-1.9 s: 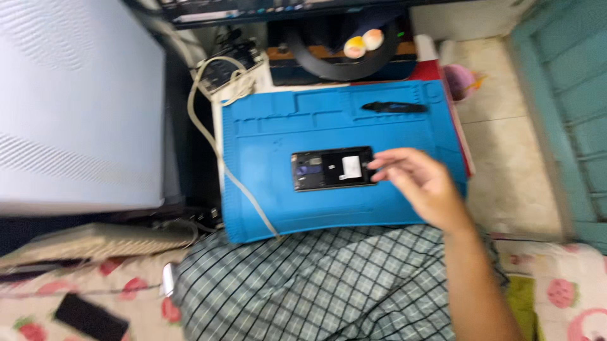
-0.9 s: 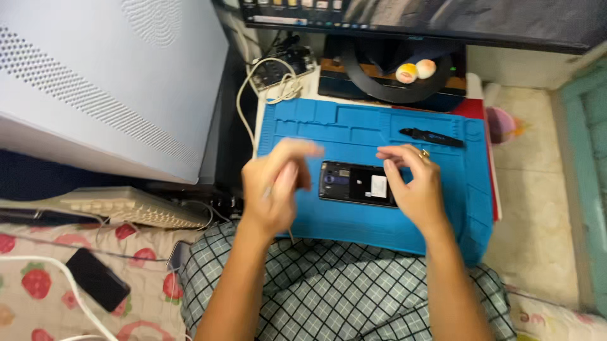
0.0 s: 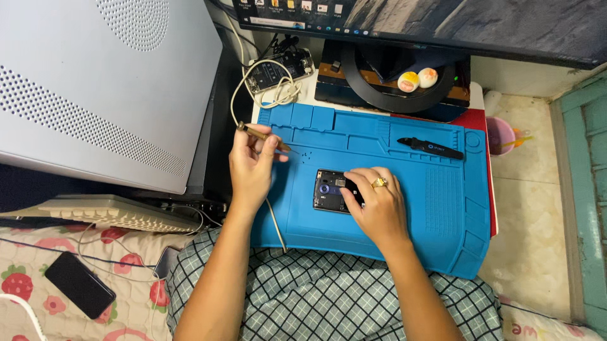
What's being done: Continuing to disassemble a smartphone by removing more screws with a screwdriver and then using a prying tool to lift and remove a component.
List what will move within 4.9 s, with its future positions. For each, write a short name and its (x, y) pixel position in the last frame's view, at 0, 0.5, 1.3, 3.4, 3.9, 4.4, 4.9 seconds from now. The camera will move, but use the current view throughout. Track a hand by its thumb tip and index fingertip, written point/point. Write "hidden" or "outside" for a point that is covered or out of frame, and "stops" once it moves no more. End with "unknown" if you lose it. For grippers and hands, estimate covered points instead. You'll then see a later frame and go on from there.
brass-colored precision screwdriver: (265, 137) (275, 132) (317, 161) (303, 159) (302, 160) (292, 149) (297, 149)
left hand: (273, 137)/(269, 131) (288, 135)/(282, 129) (325, 167)/(323, 154) (314, 163)/(311, 154) (315, 164)/(312, 155) (300, 152)/(295, 138) (306, 157)/(289, 128)

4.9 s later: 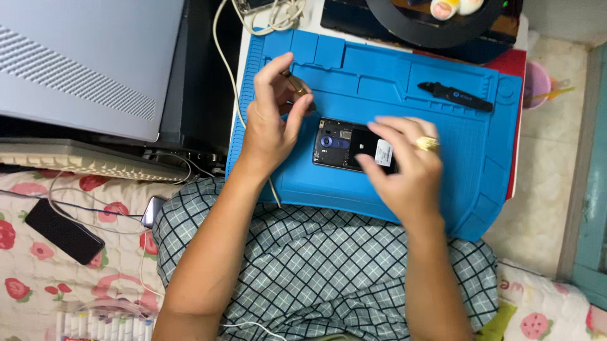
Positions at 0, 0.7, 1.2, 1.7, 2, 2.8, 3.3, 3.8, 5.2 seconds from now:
brass-colored precision screwdriver: (298, 87) (312, 96) hidden hidden hidden hidden hidden hidden (322, 103)
left hand: (308, 99)/(288, 58) (320, 105)/(313, 66) (330, 102)/(340, 85) (328, 101)/(335, 89) (330, 104)/(335, 93) (328, 105)/(341, 93) (332, 109)/(337, 94) (332, 108)/(341, 92) (328, 114)/(308, 74)
right hand: (367, 151)/(374, 132) (331, 163)/(347, 128) (334, 164)/(347, 129) (332, 162)/(347, 130) (332, 163)/(348, 130) (332, 162)/(348, 130) (332, 164)/(347, 131) (332, 162)/(348, 130) (338, 145)/(348, 130)

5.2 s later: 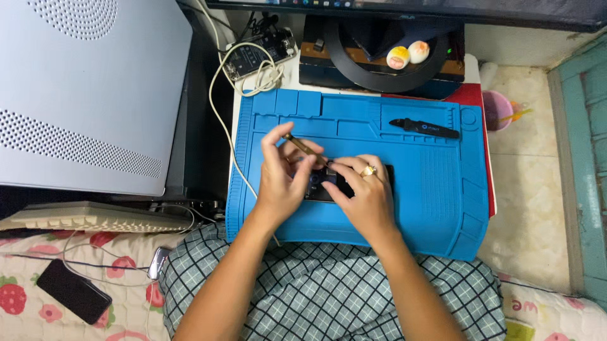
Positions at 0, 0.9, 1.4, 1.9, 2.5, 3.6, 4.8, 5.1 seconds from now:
brass-colored precision screwdriver: (303, 148) (310, 153) (311, 154) (313, 153) (289, 140) (310, 151) hidden hidden
left hand: (311, 156)/(288, 125) (316, 162)/(300, 130) (317, 161)/(302, 131) (320, 162)/(303, 131) (297, 145)/(278, 120) (317, 153)/(316, 132) (320, 151)/(324, 140) (317, 150)/(325, 140)
right hand: (324, 182)/(331, 168) (329, 175)/(336, 176) (331, 175)/(338, 178) (330, 175)/(337, 176) (313, 194)/(330, 163) stops

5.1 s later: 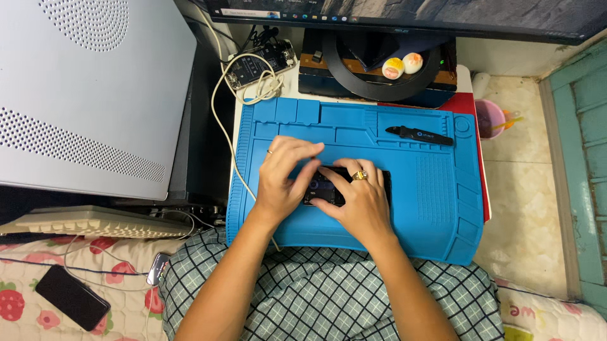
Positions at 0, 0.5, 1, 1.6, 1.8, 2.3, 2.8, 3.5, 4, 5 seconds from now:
brass-colored precision screwdriver: hidden hidden hidden hidden hidden hidden hidden (261, 131) (268, 135) (305, 154)
left hand: (317, 155)/(325, 145) (320, 157)/(324, 150) (318, 157)/(326, 151) (320, 159)/(328, 151) (324, 161)/(330, 152) (318, 157)/(326, 149) (319, 161)/(325, 144) (269, 138)/(242, 109) (278, 142)/(256, 113) (313, 159)/(292, 128)
right hand: (313, 200)/(322, 173) (313, 200)/(322, 174) (313, 201)/(322, 174) (312, 201)/(322, 173) (312, 200)/(323, 174) (312, 199)/(323, 173) (312, 200)/(322, 174) (313, 199)/(321, 172) (316, 195)/(326, 169) (327, 181)/(332, 180)

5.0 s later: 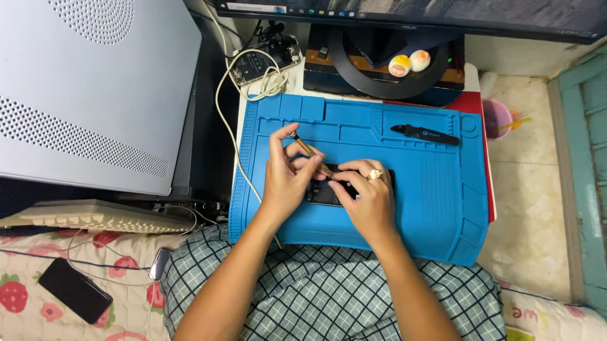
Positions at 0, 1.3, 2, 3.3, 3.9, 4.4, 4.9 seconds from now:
left hand: (317, 158)/(296, 126) (316, 158)/(300, 132) (307, 152)/(290, 127) (318, 152)/(303, 129) (327, 156)/(317, 133) (345, 158)/(357, 146) (344, 161)/(352, 150)
right hand: (330, 180)/(335, 179) (323, 190)/(338, 164) (324, 209)/(336, 172) (326, 210)/(345, 170) stops

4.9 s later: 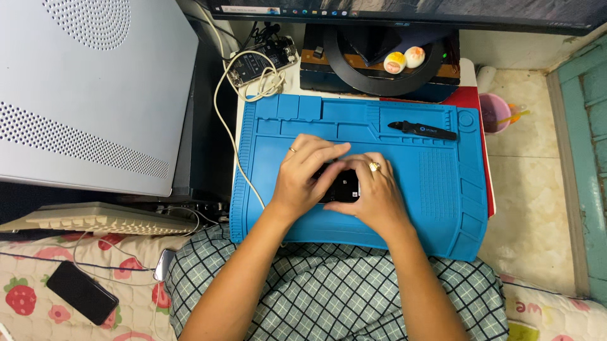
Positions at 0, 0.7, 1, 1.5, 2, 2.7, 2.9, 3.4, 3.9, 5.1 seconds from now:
left hand: (341, 158)/(348, 146) (342, 158)/(350, 149) (341, 158)/(348, 149) (341, 160)/(349, 150) (345, 160)/(351, 151) (342, 160)/(350, 149) (341, 159)/(349, 149) (342, 160)/(352, 150) (343, 161)/(353, 145) (285, 136)/(267, 109)
right hand: (325, 207)/(343, 170) (322, 207)/(345, 171) (322, 207)/(344, 170) (324, 206)/(344, 170) (322, 206)/(345, 170) (323, 206)/(344, 170) (324, 207)/(344, 170) (322, 207)/(345, 171) (323, 207)/(346, 171) (326, 192)/(339, 162)

